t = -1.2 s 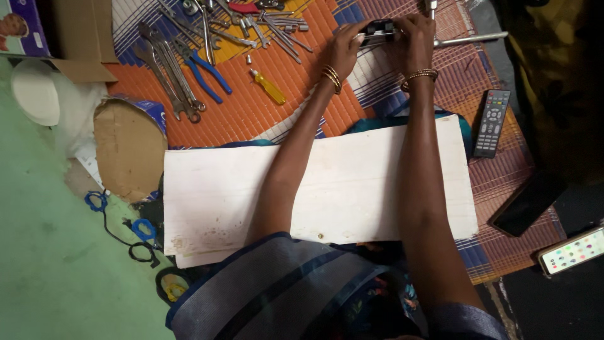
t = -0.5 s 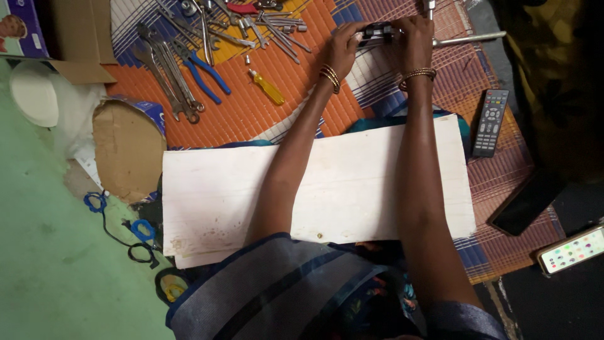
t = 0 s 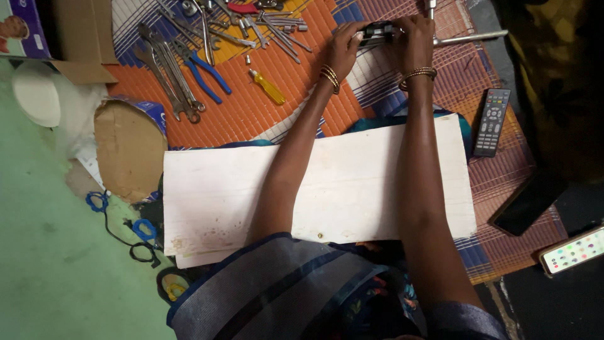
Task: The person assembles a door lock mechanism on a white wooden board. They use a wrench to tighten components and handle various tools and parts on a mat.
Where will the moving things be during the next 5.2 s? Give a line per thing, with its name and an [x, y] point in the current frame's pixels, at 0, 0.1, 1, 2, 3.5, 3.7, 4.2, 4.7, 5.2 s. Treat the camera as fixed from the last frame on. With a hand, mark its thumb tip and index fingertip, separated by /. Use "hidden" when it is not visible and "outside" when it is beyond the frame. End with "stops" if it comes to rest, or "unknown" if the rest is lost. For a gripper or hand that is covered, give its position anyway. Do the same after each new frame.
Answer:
wrench set in black holder: [378, 33] [378, 33] [379, 34] [379, 33] [377, 35] [378, 35] [376, 31] [370, 29] [366, 32]
left hand: [359, 35]/[367, 23] [360, 37]/[367, 23] [358, 42]/[366, 25] [357, 40]/[364, 22] [215, 14]/[211, 13] [211, 19]/[209, 20] [182, 49]/[181, 46] [178, 62]/[177, 61] [186, 65]/[185, 65]
right hand: [397, 38]/[396, 24] [397, 38]/[396, 23] [398, 38]/[395, 23] [401, 40]/[395, 24] [393, 42]/[394, 28] [391, 43]/[395, 30] [400, 30]/[393, 19] [397, 21]/[398, 16] [395, 32]/[385, 17]

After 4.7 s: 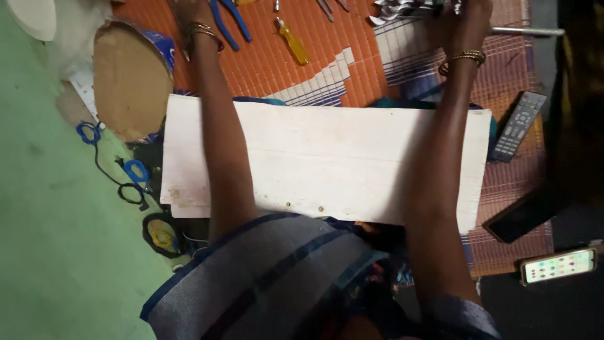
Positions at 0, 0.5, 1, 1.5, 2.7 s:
wrench set in black holder: [425, 4] [422, 6] [422, 8] [425, 12] [416, 12]
left hand: outside [210, 2]/[208, 1] [231, 7]/outside [249, 16]/outside [269, 8]/outside
right hand: [457, 1]/outside [454, 12]/outside [453, 18]/outside [439, 17]/outside [442, 20]/[449, 9]

